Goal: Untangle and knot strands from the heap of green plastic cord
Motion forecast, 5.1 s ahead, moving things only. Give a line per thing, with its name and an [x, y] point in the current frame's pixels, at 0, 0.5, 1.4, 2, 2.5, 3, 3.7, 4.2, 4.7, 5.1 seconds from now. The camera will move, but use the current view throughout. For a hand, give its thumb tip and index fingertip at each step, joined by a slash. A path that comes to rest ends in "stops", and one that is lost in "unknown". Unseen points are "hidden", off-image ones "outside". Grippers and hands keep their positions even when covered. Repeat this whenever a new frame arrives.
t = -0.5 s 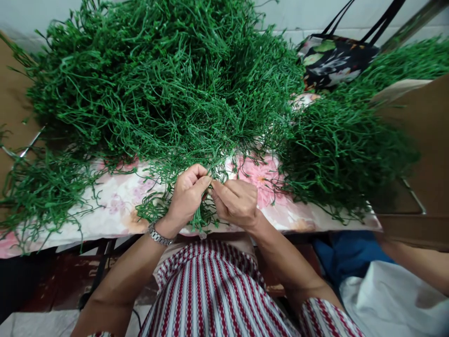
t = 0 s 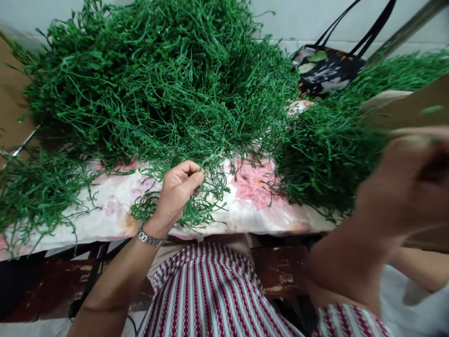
small bunch of green plastic cord: [196, 201] [195, 201] [201, 205] [196, 212] [195, 209] [198, 211] [195, 219] [199, 217] [195, 218] [198, 221]
left hand: [206, 173]/[200, 177] [205, 175]/[201, 176] [210, 180]/[205, 182] [203, 178]/[200, 182] [202, 175]/[198, 182] [204, 183]/[200, 189] [205, 188]/[198, 194] [206, 187]/[201, 187] [203, 186]/[200, 187] [210, 199]/[205, 183]

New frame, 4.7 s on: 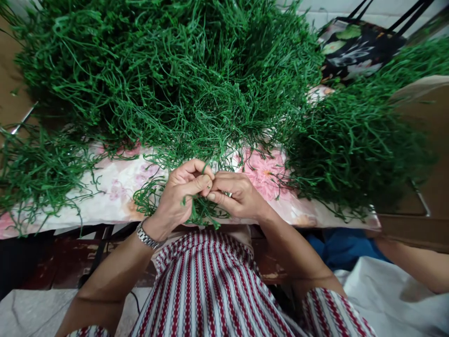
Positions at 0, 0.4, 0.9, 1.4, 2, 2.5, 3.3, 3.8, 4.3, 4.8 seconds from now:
small bunch of green plastic cord: [203, 208] [206, 211] [207, 217] [201, 211] [204, 212] [209, 210] [215, 214] [205, 211] [206, 212] [197, 209]
green plastic cord strand: hidden hidden hidden hidden hidden hidden hidden hidden [215, 220] [229, 204]
left hand: [215, 175]/[210, 176] [221, 189]/[215, 172] [224, 196]/[207, 202] [214, 187]/[210, 191] [212, 188]/[209, 188] [214, 180]/[209, 185] [209, 183]/[214, 190] [211, 170]/[206, 176] [215, 179]/[204, 185] [201, 163]/[197, 172]
right hand: [208, 195]/[208, 199] [217, 192]/[219, 195] [220, 204]/[233, 208] [232, 189]/[226, 196] [233, 185]/[230, 190] [218, 185]/[210, 191] [213, 199]/[210, 200] [212, 194]/[206, 197] [213, 203]/[213, 208] [244, 178]/[235, 185]

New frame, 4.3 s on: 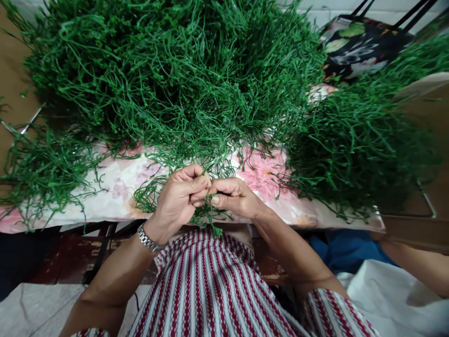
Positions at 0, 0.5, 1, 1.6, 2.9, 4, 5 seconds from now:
small bunch of green plastic cord: [203, 210] [194, 206] [200, 207] [194, 196] [208, 182] [236, 228] [235, 232]
green plastic cord strand: [213, 217] [225, 201] hidden hidden hidden hidden hidden
green plastic cord strand: hidden hidden hidden hidden [259, 178] [260, 209] [243, 223]
left hand: [212, 176]/[201, 183] [198, 162]/[195, 170] [197, 170]/[196, 174] [201, 156]/[204, 163] [199, 163]/[229, 173] [237, 224]/[242, 229] [239, 225]/[238, 231]
right hand: [211, 201]/[211, 206] [240, 176]/[231, 183] unknown

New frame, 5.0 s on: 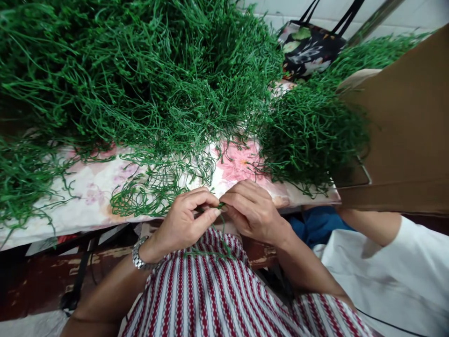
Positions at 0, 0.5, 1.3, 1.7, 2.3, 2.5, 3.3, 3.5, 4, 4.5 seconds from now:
small bunch of green plastic cord: [215, 215] [213, 218] [212, 202] [206, 220] [207, 202] [206, 202] [206, 204] [210, 210] [198, 206] [197, 206]
green plastic cord strand: [222, 206] hidden hidden hidden [217, 189] [218, 189] [216, 202] [230, 198] [276, 185] hidden
left hand: [217, 208]/[217, 213] [213, 210]/[211, 217] [214, 188]/[216, 195] [203, 212]/[204, 224] [212, 181]/[215, 184] [211, 188]/[214, 186] [211, 202]/[210, 204] [212, 206]/[211, 216] [204, 197]/[198, 203] [201, 190]/[199, 194]
right hand: [225, 205]/[221, 204] [226, 207]/[224, 213] [215, 196]/[209, 193] [232, 218]/[237, 225] [207, 194]/[214, 199] [209, 195]/[214, 198] [213, 205]/[218, 209] [218, 212]/[224, 217] [276, 186]/[273, 190] [332, 119]/[343, 106]

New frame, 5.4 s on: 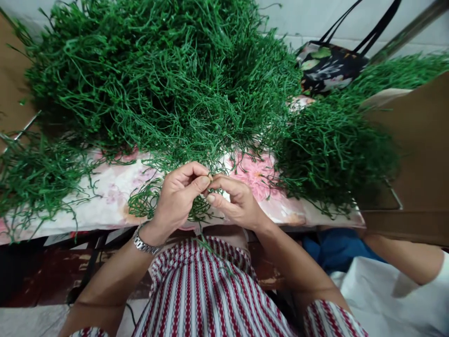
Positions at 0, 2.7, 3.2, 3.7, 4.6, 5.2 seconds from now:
small tangle of green plastic cord: hidden [206, 196] [207, 219] [205, 207] [221, 202] [222, 203]
left hand: [212, 177]/[211, 180] [202, 205]/[206, 206] [198, 212]/[206, 211] [204, 181]/[205, 176] [205, 197]/[215, 201] [207, 201]/[216, 200]

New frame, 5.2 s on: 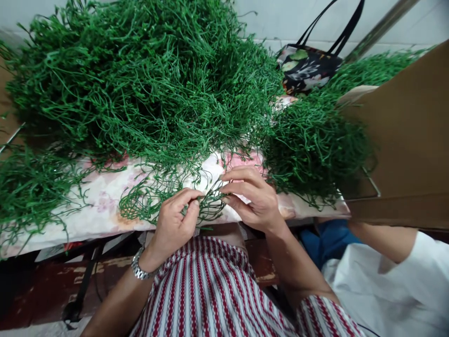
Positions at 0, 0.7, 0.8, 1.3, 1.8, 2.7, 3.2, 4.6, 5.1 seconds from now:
small tangle of green plastic cord: [210, 202] [208, 212] [208, 212] [205, 220] [172, 223] [203, 224] [201, 218] [187, 216] [192, 208]
green plastic cord strand: hidden hidden hidden hidden [248, 216] [219, 215] [218, 210] [221, 200] [242, 185]
left hand: [196, 201]/[205, 200] [203, 204]/[205, 211] [205, 205]/[204, 212] [202, 209]/[201, 220] [180, 210]/[185, 214] [200, 211]/[202, 215] [202, 202]/[203, 197] [191, 198]/[190, 201] [197, 188]/[198, 189]
right hand: [225, 197]/[222, 194] [210, 208]/[209, 201] [210, 208]/[208, 203] [209, 212]/[210, 211] [240, 204]/[242, 209] [212, 212]/[207, 218] [205, 209]/[201, 205] [221, 200]/[216, 202] [240, 177]/[236, 185]

